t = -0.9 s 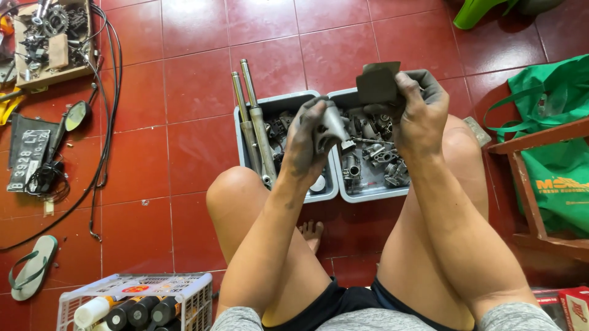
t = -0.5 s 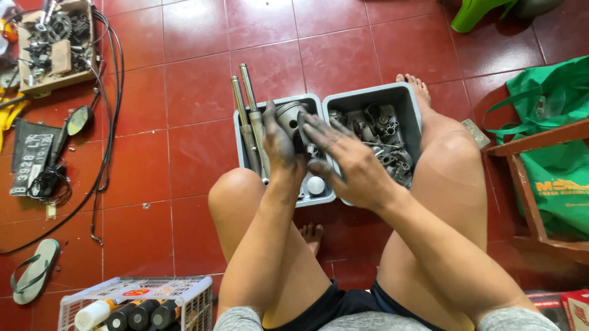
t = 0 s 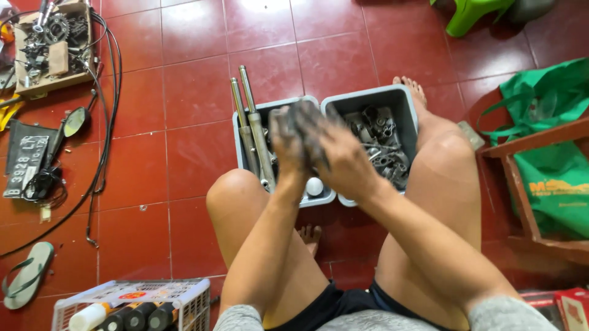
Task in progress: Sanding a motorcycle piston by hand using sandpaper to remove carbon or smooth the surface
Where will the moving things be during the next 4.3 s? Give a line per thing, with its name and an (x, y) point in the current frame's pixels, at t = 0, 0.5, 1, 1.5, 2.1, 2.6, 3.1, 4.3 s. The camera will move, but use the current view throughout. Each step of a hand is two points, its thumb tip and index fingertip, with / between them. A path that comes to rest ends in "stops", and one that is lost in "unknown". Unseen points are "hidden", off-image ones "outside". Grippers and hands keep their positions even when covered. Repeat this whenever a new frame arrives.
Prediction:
silver motorcycle piston: (296, 129) (303, 123) (295, 125) (309, 119) (301, 118) (303, 126) (301, 115) (302, 124)
dark sandpaper piece: (308, 126) (306, 114) (306, 120) (313, 121) (305, 121) (311, 128) (329, 128) hidden
left hand: (286, 109)/(302, 113) (289, 108)/(306, 114) (287, 112)/(289, 101) (296, 95)/(304, 104) (282, 101)/(301, 104) (291, 101)/(304, 97) (273, 94)/(302, 100) (279, 106)/(301, 113)
right hand: (299, 143)/(295, 118) (310, 128)/(300, 103) (302, 148)/(291, 123) (322, 134)/(316, 108) (308, 148)/(307, 111) (306, 163)/(305, 115) (326, 140)/(312, 121) (306, 150)/(302, 115)

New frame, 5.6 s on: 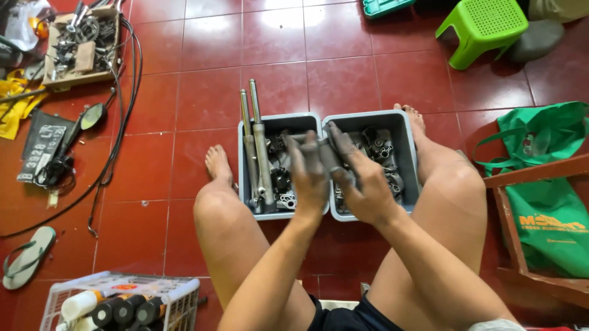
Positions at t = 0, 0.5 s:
silver motorcycle piston: (322, 154) (301, 139)
dark sandpaper piece: (333, 153) (308, 138)
left hand: (313, 137)/(305, 129) (285, 122)/(295, 115)
right hand: (331, 173)/(328, 130) (306, 181)/(309, 135)

